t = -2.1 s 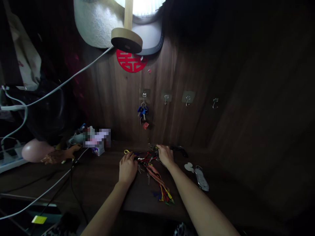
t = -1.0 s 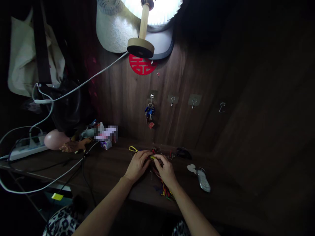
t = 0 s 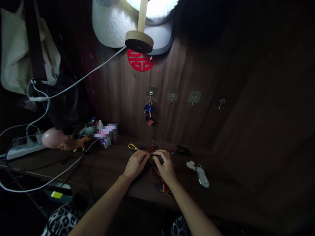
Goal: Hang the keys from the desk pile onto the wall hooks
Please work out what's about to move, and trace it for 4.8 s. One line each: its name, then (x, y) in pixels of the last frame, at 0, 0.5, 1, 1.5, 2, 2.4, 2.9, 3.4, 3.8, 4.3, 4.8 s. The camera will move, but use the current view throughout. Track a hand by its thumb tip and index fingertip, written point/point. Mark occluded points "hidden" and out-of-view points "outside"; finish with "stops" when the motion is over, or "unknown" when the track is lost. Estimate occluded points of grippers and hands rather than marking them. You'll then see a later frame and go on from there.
small yellow-headed keys: (157, 159) (155, 159) (155, 157) (154, 155) (170, 115) (170, 107) stops
left hand: (149, 156)/(150, 157) (150, 158)/(152, 156) (151, 160)/(153, 155) (150, 157)/(152, 155) (147, 154)/(150, 154) (146, 154)/(149, 153) (146, 154)/(149, 154) (147, 155)/(149, 155) (148, 157)/(150, 158) (141, 156)/(146, 157) (134, 154)/(139, 153)
right hand: (155, 156)/(153, 155) (153, 158)/(152, 160) (155, 155)/(156, 158) (156, 153)/(156, 156) (173, 111)/(174, 113) (172, 103)/(172, 104) (169, 124)/(169, 126) (165, 147)/(163, 146) (162, 152)/(158, 149) (161, 154)/(158, 152) (164, 151)/(163, 156)

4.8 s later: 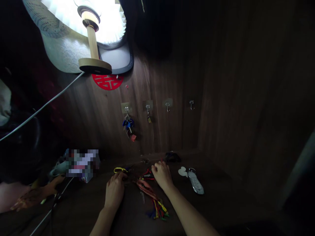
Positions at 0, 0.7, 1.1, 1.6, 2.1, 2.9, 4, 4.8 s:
small dark keys on a ring: hidden hidden hidden (144, 164) (148, 165) (148, 164) (151, 145) (149, 118)
left hand: (120, 181)/(127, 177) (145, 163)/(147, 160) (144, 162)/(145, 166) (145, 163)/(143, 168) (145, 164)/(146, 168) (148, 167)/(147, 160) (144, 170)/(147, 171) (143, 170)/(147, 171)
right hand: (154, 166)/(153, 172) (158, 161)/(158, 168) (155, 161)/(154, 168) (146, 174)/(146, 166) (151, 164)/(150, 164) (152, 162)/(151, 163) (152, 142)/(153, 144) (149, 115)/(150, 116)

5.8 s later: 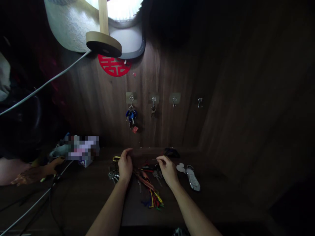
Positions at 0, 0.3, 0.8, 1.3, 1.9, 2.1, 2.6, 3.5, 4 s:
orange lanyard bundle with multicolored cords: (149, 187) (148, 184) (151, 185) (153, 185) (155, 183) (155, 183) (155, 183) (155, 188) (155, 188)
large bunch of silver keys: (114, 176) (114, 176) (114, 176) (122, 172) (110, 172) (110, 172) (110, 172) (110, 172) hidden
left hand: (128, 157)/(132, 150) (120, 151)/(123, 146) (108, 160)/(114, 155) (118, 163)/(125, 163) (129, 168)/(135, 166) (130, 168)/(135, 165) (132, 174)/(141, 172) (134, 167)/(136, 166) (122, 166)/(124, 162)
right hand: (160, 158)/(157, 159) (150, 171)/(141, 166) (150, 171)/(141, 168) (153, 169)/(146, 168) (159, 164)/(156, 165) (158, 163)/(157, 164) (159, 163)/(154, 162) (150, 170)/(146, 172) (150, 170)/(146, 173)

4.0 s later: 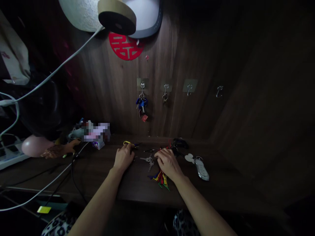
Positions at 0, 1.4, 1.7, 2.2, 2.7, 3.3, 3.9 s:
brass keys on a ring: hidden (154, 151) (153, 152) (153, 152) (162, 149) (167, 109) (163, 101)
left hand: (132, 151)/(133, 148) (152, 155)/(153, 155) (152, 154)/(152, 156) (150, 151)/(151, 157) (141, 148)/(143, 150) stops
right hand: (159, 157)/(155, 159) (158, 150)/(155, 149) (158, 152)/(154, 150) (157, 151)/(156, 154) (165, 146)/(163, 149) (170, 105)/(170, 108) (166, 98)/(165, 101)

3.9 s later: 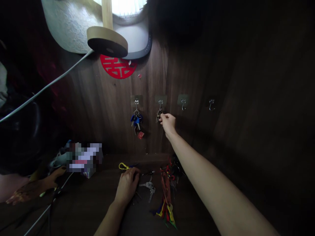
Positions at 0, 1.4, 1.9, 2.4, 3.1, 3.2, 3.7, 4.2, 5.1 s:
silver keys on a ring: (149, 187) (149, 187) (149, 187) (149, 187) (142, 184) (142, 184) (137, 182) (139, 180) hidden
key with yellow loop: (124, 167) (124, 167) (124, 167) (130, 169) (124, 169) stops
left hand: (137, 174)/(141, 175) (137, 174)/(140, 175) (137, 175)/(140, 175) (125, 167)/(126, 165) (112, 167)/(113, 164) (111, 167)/(112, 165) (120, 171)/(120, 172) (130, 168)/(130, 170) (139, 173)/(137, 176)

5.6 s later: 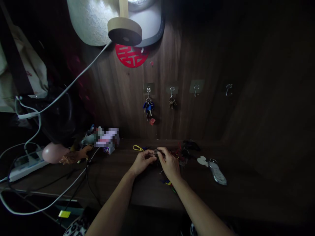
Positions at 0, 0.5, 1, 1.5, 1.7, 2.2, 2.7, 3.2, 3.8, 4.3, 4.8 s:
small metal keys on a ring: (156, 153) (155, 155) (154, 157) (163, 150) (167, 139) (174, 103) stops
left hand: (158, 158)/(157, 155) (154, 153)/(155, 153) (154, 153)/(154, 153) (150, 150)/(151, 150) (150, 151)/(151, 151) (151, 151)/(152, 151) (151, 150)/(152, 151) (151, 151)/(152, 152) (148, 150)/(149, 149) (163, 167)/(165, 159) (152, 160)/(155, 154)
right hand: (159, 153)/(156, 150) (158, 153)/(157, 149) (157, 154)/(156, 155) (165, 146)/(164, 149) (169, 133)/(168, 136) (177, 98)/(176, 99) (174, 101)/(174, 103) (172, 129)/(171, 130) (169, 155)/(165, 155) (170, 156)/(165, 157) (167, 157)/(166, 160)

